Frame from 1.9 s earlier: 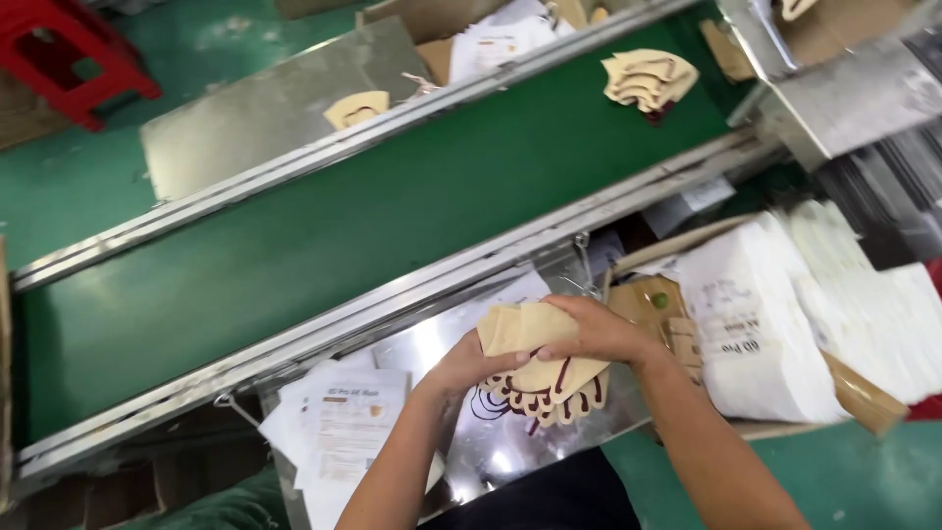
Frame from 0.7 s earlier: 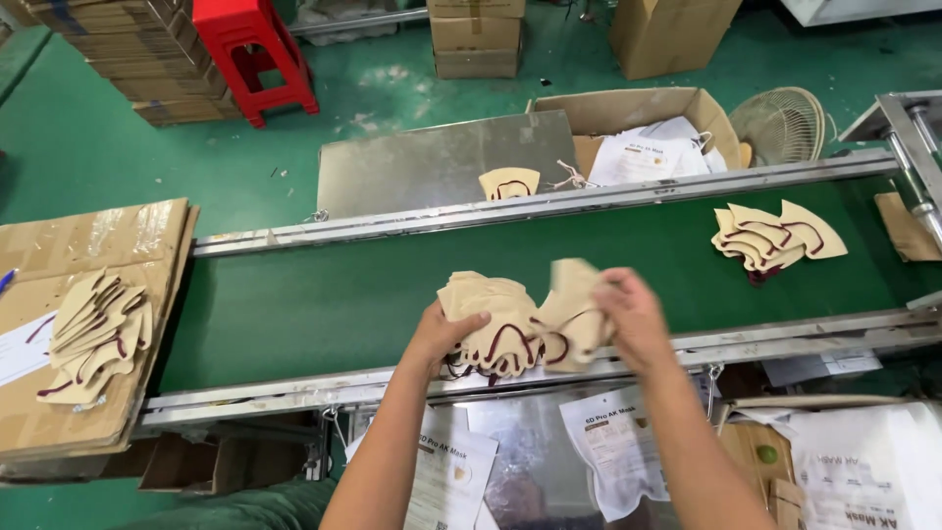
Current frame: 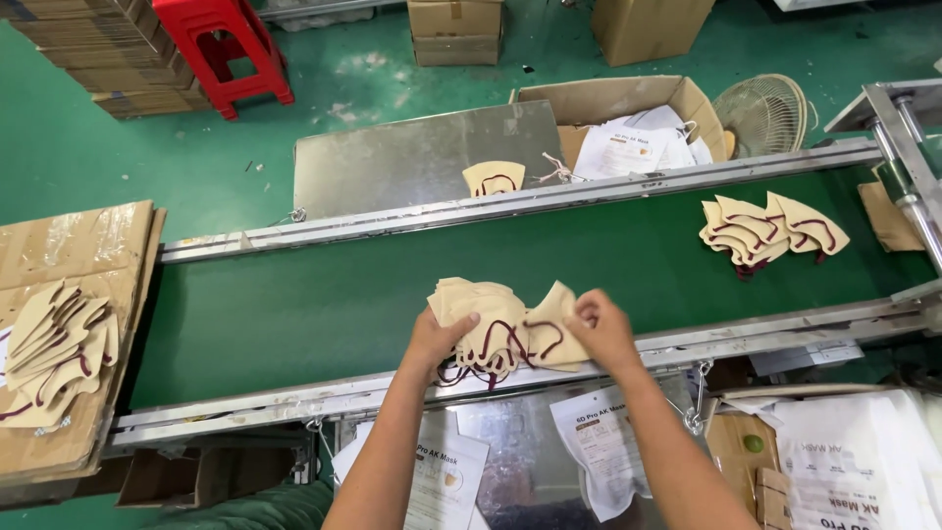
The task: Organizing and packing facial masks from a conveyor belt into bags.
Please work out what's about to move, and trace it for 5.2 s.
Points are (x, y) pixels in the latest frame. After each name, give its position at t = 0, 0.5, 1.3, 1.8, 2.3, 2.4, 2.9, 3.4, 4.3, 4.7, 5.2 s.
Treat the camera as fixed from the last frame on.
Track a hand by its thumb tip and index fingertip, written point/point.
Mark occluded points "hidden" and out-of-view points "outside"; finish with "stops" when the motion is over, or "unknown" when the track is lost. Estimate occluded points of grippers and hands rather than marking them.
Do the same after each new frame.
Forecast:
stack of beige masks: (480, 324) (488, 322) (537, 309) (489, 320) (456, 329) (468, 327) (452, 327) (448, 336) (503, 371) (492, 424) (504, 453)
left hand: (478, 318)/(470, 301) (480, 317)/(471, 298) (535, 340)/(522, 264) (481, 352)/(472, 274) (460, 360)/(443, 273) (459, 351)/(442, 272) (458, 337)/(433, 289) (444, 335)/(441, 301) (500, 356)/(493, 334) (472, 383)/(511, 372) (479, 407)/(502, 388)
right hand: (563, 324)/(574, 311) (569, 319)/(580, 301) (528, 338)/(535, 252) (483, 347)/(495, 274) (457, 353)/(470, 285) (450, 354)/(459, 279) (470, 321)/(473, 274) (552, 273)/(551, 274) (495, 331)/(496, 311) (588, 403)/(575, 364) (564, 476)/(572, 399)

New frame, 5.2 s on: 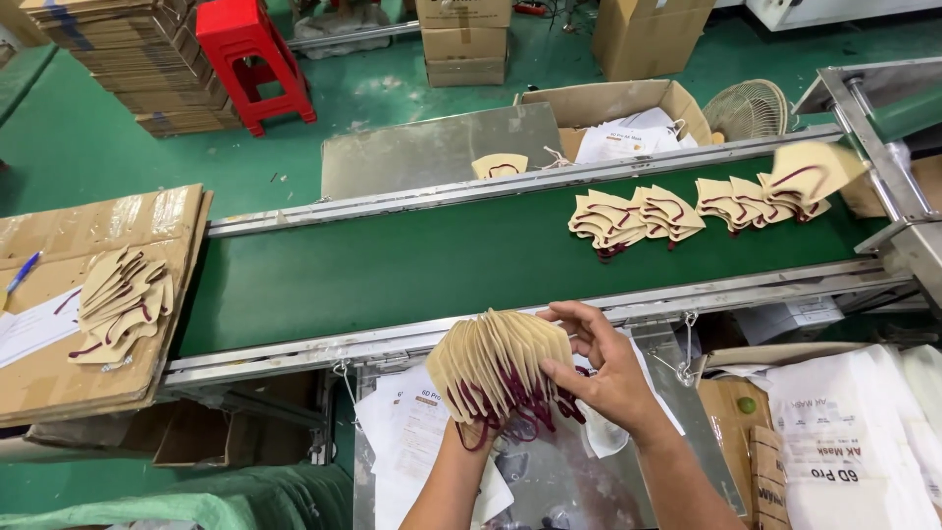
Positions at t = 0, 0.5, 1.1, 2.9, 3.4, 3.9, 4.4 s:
stack of beige masks: (500, 365) (502, 368) (503, 367) (531, 391) (504, 360) (484, 336) (553, 405)
left hand: (480, 337)/(500, 324) (477, 339)/(502, 329) (471, 336)/(506, 326) (511, 362)/(519, 361) unknown
right hand: (547, 366)/(553, 308) (528, 378)/(537, 338) (518, 385)/(529, 342) (564, 332)/(553, 317) (524, 168)/(518, 152) (511, 149)/(511, 140) (559, 421)/(548, 386)

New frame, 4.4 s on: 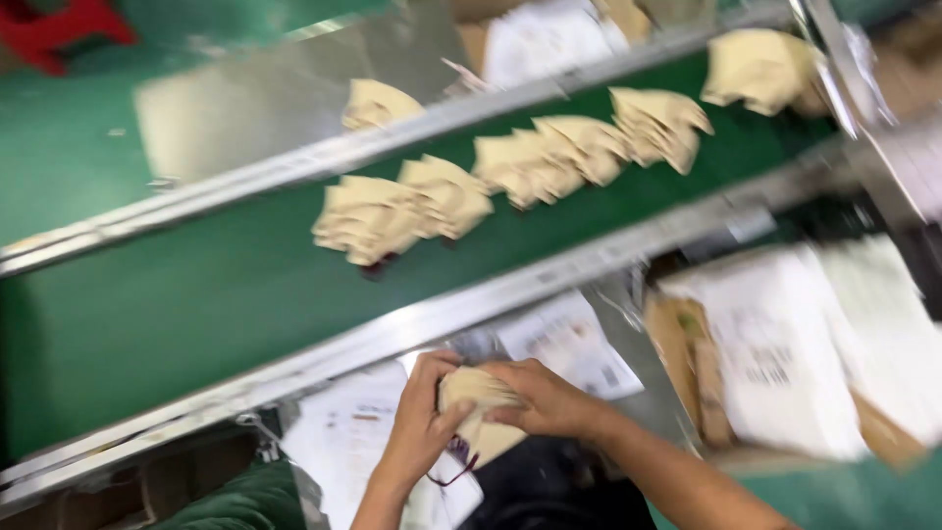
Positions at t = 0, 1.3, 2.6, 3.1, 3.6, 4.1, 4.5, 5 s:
stack of beige masks: (480, 409) (498, 379) (504, 380) (427, 364) (444, 357) (450, 385) (474, 403) hidden
white printed mask bag: (358, 442) (431, 471) (443, 470) (452, 440) (430, 421) (451, 486) (467, 474) (465, 464)
left hand: (482, 416)/(456, 372) (405, 409)/(396, 389) (459, 459)/(463, 445) (461, 429)/(459, 421) (479, 445)/(475, 436) (448, 460)/(399, 396) (485, 456)/(449, 408) (477, 424)/(462, 414)
right hand: (488, 430)/(471, 388) (492, 372)/(481, 338) (504, 378)/(470, 346) (439, 374)/(422, 343) (480, 403)/(436, 344) (485, 424)/(453, 385) (508, 437)/(486, 415) (500, 417)/(486, 407)

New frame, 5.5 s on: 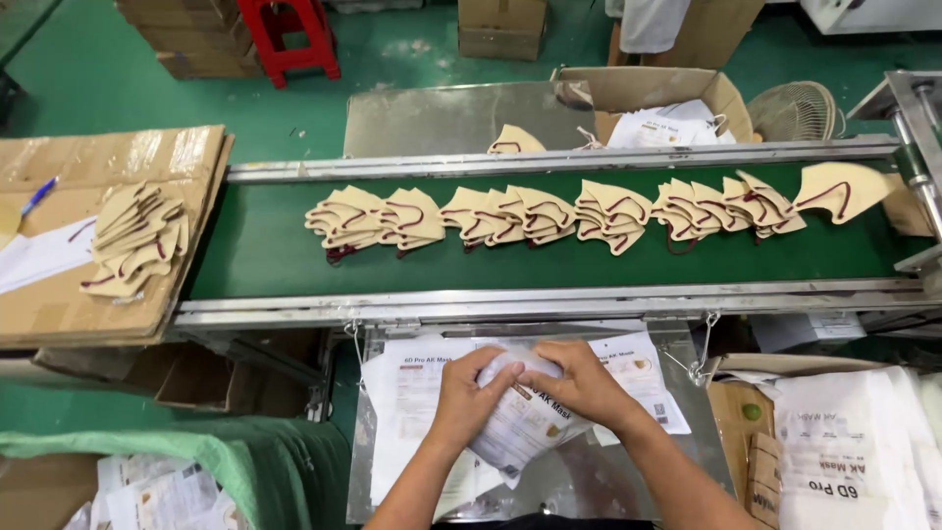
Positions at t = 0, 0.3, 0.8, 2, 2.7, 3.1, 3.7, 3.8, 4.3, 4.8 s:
stack of beige masks: (424, 218) (424, 218) (424, 218) (378, 203) (425, 195) (405, 217) (399, 230) (438, 196) (346, 247) (360, 224)
white printed mask bag: (523, 417) (513, 408) (511, 356) hidden (513, 339) stops
left hand: (521, 370)/(517, 367) (522, 370)/(511, 365) (490, 319)/(482, 316) (365, 235)/(337, 230) (450, 258)/(433, 200) (431, 273)/(409, 212) (415, 243)/(385, 194) (366, 220)/(337, 189) (298, 230)/(300, 202) (408, 277)/(392, 221)
right hand: (523, 384)/(527, 372) (524, 387)/(528, 376) (574, 328)/(583, 321) (412, 235)/(416, 201) (441, 264)/(460, 187) (419, 264)/(420, 215) (419, 227)/(421, 213) (426, 221)/(426, 212) (373, 235)/(381, 228) (400, 262)/(395, 212)

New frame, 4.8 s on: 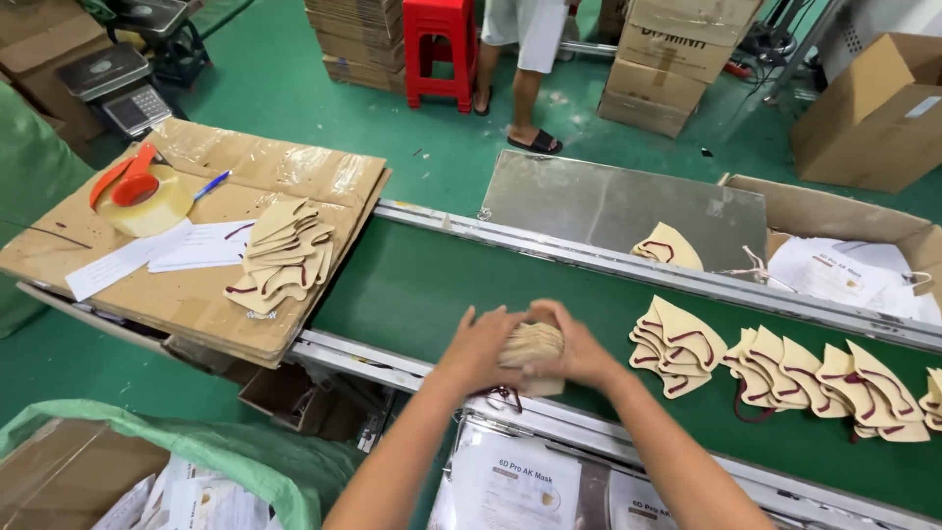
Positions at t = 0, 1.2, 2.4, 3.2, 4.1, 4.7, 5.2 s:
stack of beige masks: (531, 353) (687, 518) outside outside hidden hidden hidden
white printed mask bag: (518, 490) outside outside outside outside outside outside
left hand: (521, 378)/(523, 314) (538, 509)/(547, 503) outside outside/(610, 502) outside outside outside
right hand: (523, 365)/(531, 308) (686, 507)/(687, 466) outside/(644, 501) outside outside outside outside

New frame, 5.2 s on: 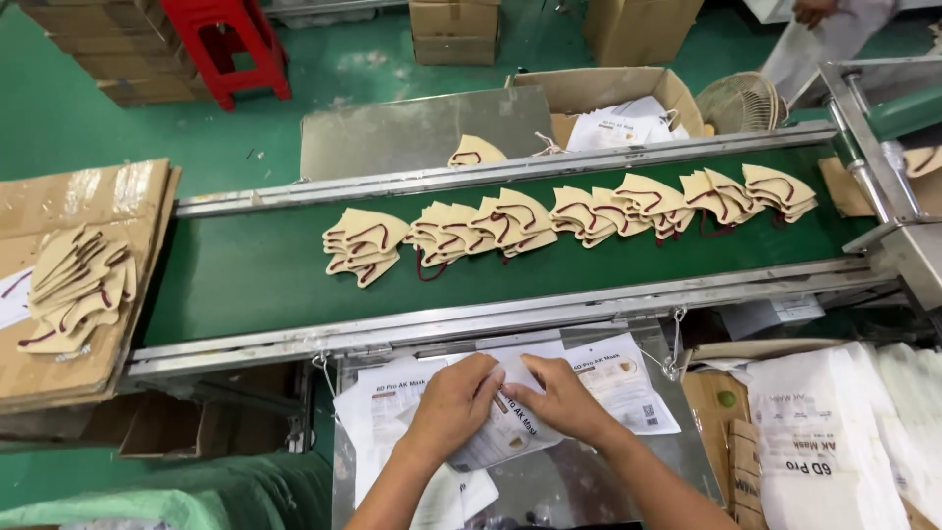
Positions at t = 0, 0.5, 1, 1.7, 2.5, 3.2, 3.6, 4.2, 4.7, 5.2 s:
stack of beige masks: (445, 234) (445, 234) (445, 234) (445, 234) (333, 180) (389, 210) (367, 187) (335, 204) (366, 216) (338, 202)
white printed mask bag: (508, 412) (509, 383) (498, 378) (481, 339) stops
left hand: (498, 370)/(490, 371) (476, 332)/(481, 339) (489, 354)/(469, 331) (369, 319)/(366, 311) (317, 243)/(292, 246) (411, 231)/(405, 229) (409, 264)/(385, 195) (391, 273)/(350, 201) (354, 266)/(353, 259) (397, 277)/(382, 227)
right hand: (505, 390)/(503, 379) (585, 391)/(586, 398) (535, 239)/(537, 223) (476, 201)/(476, 191) (393, 218)/(391, 198) (436, 280)/(430, 234) (402, 263)/(405, 191) (400, 266)/(397, 229) (425, 261)/(425, 238) (389, 250)/(387, 212)

